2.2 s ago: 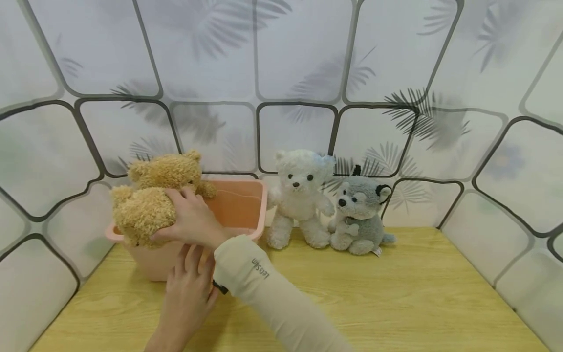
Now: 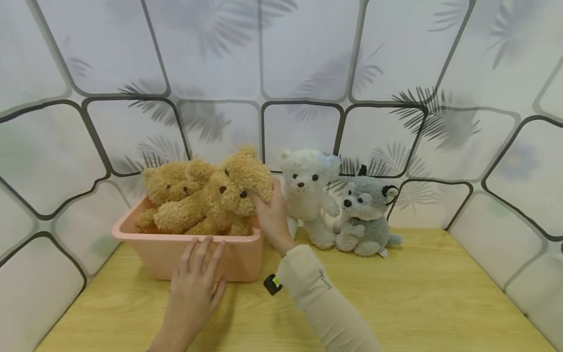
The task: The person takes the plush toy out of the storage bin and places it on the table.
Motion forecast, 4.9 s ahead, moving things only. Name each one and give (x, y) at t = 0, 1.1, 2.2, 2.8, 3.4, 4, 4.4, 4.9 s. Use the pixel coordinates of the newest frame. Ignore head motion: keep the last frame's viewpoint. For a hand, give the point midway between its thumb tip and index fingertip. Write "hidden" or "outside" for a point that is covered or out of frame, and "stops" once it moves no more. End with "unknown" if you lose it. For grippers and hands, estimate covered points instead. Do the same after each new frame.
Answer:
brown teddy bear: (220, 198) (247, 194) (276, 196) (302, 202) (328, 206) (353, 209) (354, 211) (344, 215)
right hand: (254, 180) (304, 190) (338, 202) (358, 204) (381, 202) (409, 201) (409, 195) (389, 196)

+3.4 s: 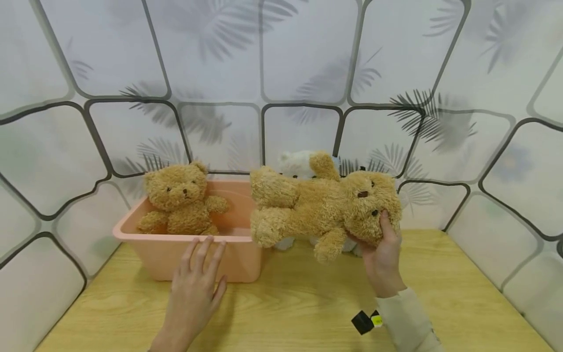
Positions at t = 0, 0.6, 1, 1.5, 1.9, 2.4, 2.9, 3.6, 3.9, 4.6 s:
brown teddy bear: (327, 206) (353, 209) (353, 211) (343, 216) (330, 218) (315, 224) (310, 226) (314, 223) (315, 224) (309, 226)
right hand: (380, 203) (407, 202) (406, 196) (387, 197) (362, 201) (338, 203) (331, 196) (335, 197) (335, 200) (328, 197)

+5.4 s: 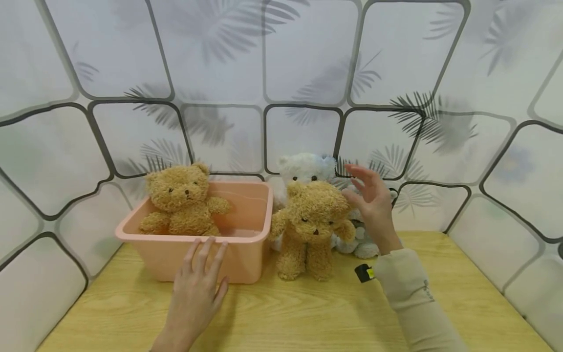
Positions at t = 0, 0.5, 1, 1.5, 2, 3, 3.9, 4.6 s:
right hand: (344, 179) (312, 177) (258, 192) (239, 196) (222, 195) (220, 173) (210, 192) (213, 212)

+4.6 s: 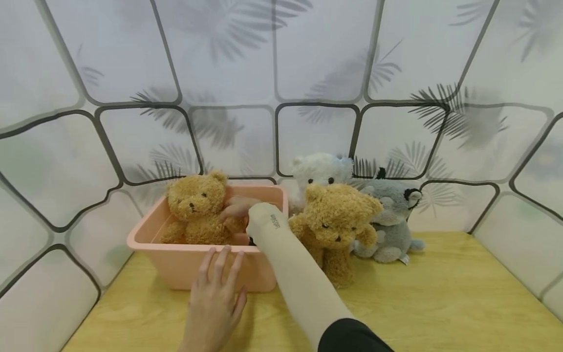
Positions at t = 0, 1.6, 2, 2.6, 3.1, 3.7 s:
brown teddy bear: (201, 211) (210, 212) (208, 203) (205, 188) (199, 187) (216, 186)
right hand: (225, 218) (232, 229) unknown

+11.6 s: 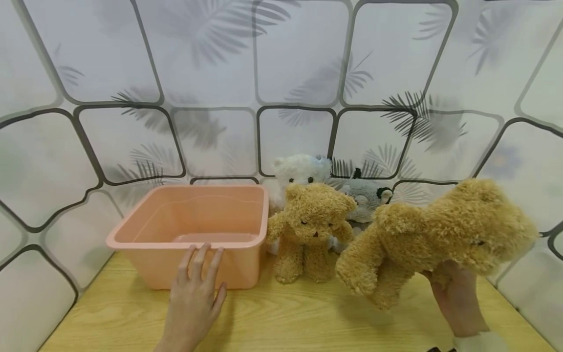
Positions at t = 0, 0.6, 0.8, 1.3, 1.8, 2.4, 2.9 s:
brown teddy bear: hidden (423, 239) (415, 240) (402, 239) (391, 239) (379, 236) hidden

